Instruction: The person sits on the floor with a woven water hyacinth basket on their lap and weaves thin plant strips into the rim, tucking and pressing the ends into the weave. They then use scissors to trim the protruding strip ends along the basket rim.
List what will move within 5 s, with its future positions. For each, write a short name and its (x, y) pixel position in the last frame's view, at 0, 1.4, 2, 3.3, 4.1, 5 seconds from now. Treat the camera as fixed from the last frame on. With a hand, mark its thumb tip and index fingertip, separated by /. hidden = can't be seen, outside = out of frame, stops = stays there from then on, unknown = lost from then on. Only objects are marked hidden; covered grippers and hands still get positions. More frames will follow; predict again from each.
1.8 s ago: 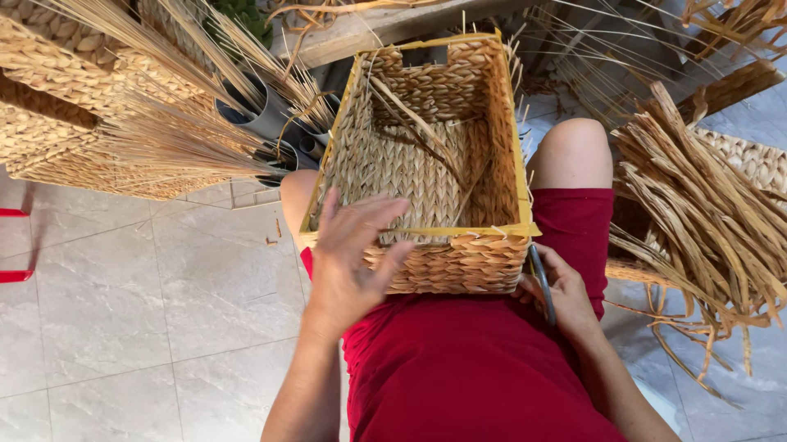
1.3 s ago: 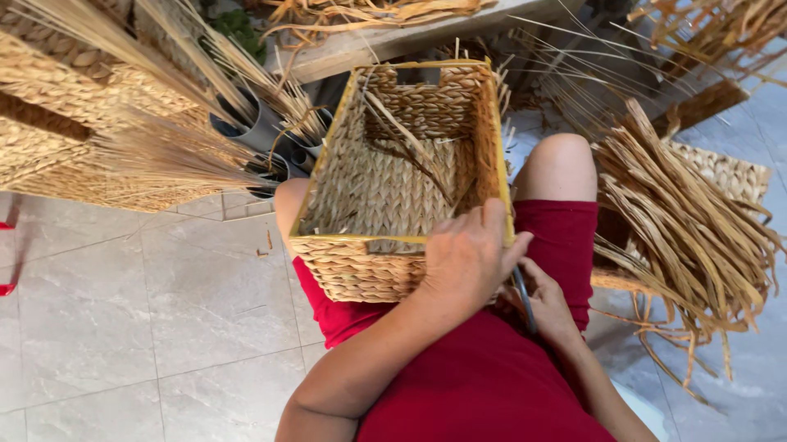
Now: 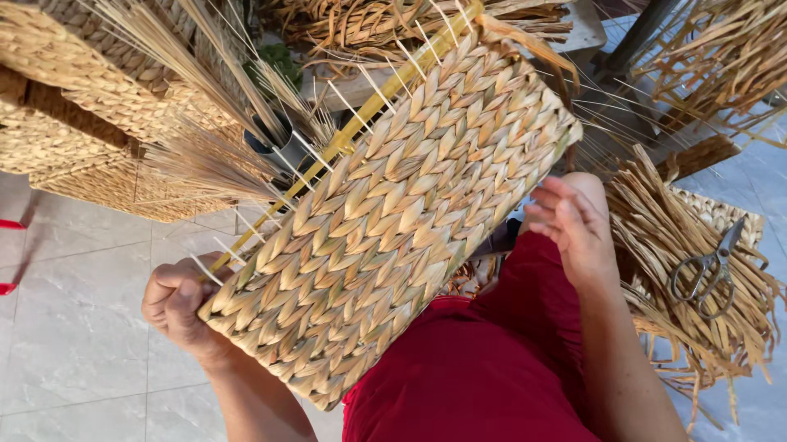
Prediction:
woven water hyacinth basket: (387, 209) (424, 196) (422, 182) stops
metal scissors: (713, 264) (713, 264) (717, 269) (488, 212) (531, 210) (486, 229)
left hand: (188, 284)/(206, 298) (304, 171)/(292, 153) (403, 217)/(407, 206) (443, 183)/(441, 177) (439, 188)/(438, 179) (446, 197)/(444, 193)
right hand: (566, 200)/(550, 181) (690, 276)/(706, 261) (705, 295)/(729, 297) (505, 244)/(500, 202) (531, 246)/(537, 202) (506, 263)/(495, 220)

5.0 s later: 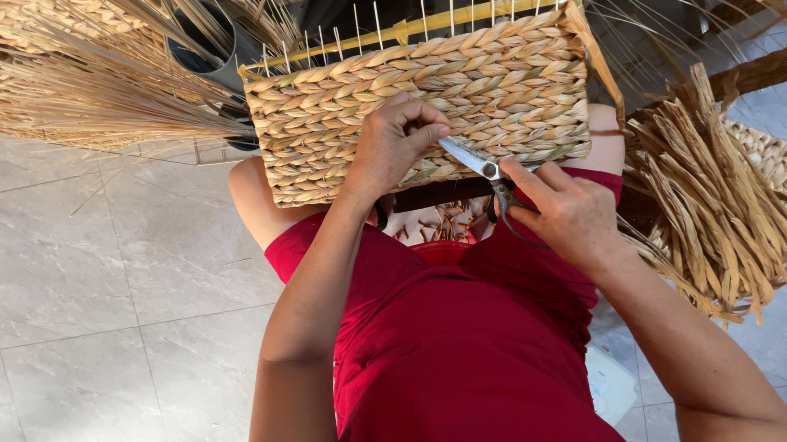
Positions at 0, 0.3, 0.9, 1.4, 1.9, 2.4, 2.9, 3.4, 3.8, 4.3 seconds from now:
metal scissors: (494, 174) (520, 176) (549, 162) (526, 162) (612, 182) (585, 196) (585, 193) (596, 188) (610, 189) (434, 168)
left hand: (446, 130)/(444, 125) (437, 107)/(438, 103) (480, 108)/(475, 104) (479, 104)/(474, 102) (504, 121)/(508, 113) (536, 118)/(528, 111) (530, 150)/(524, 147) (499, 212)/(498, 160) (411, 182)/(413, 150) (350, 144)/(344, 139)
right hand: (513, 212)/(506, 162) (529, 213)/(532, 166) (562, 200)/(565, 155) (539, 203)/(539, 152) (592, 212)/(620, 172) (563, 221)/(592, 186) (562, 217)/(593, 184) (575, 207)/(602, 181) (584, 211)/(610, 185) (472, 197)/(449, 156)

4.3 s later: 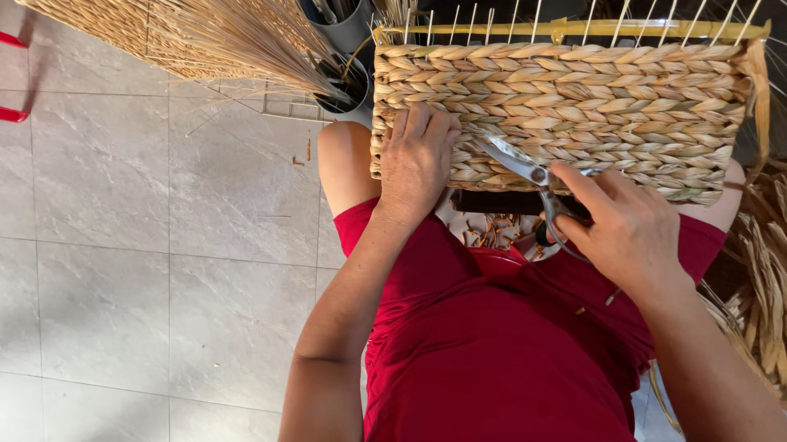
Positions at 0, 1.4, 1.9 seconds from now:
woven water hyacinth basket: (556, 113) (517, 118) (510, 153)
metal scissors: (541, 179) outside outside
left hand: (455, 133)/(453, 127) (361, 108)/(353, 82) (357, 152)/(351, 121)
right hand: (562, 218)/(556, 170) (768, 312)/outside (756, 214)/(783, 185)

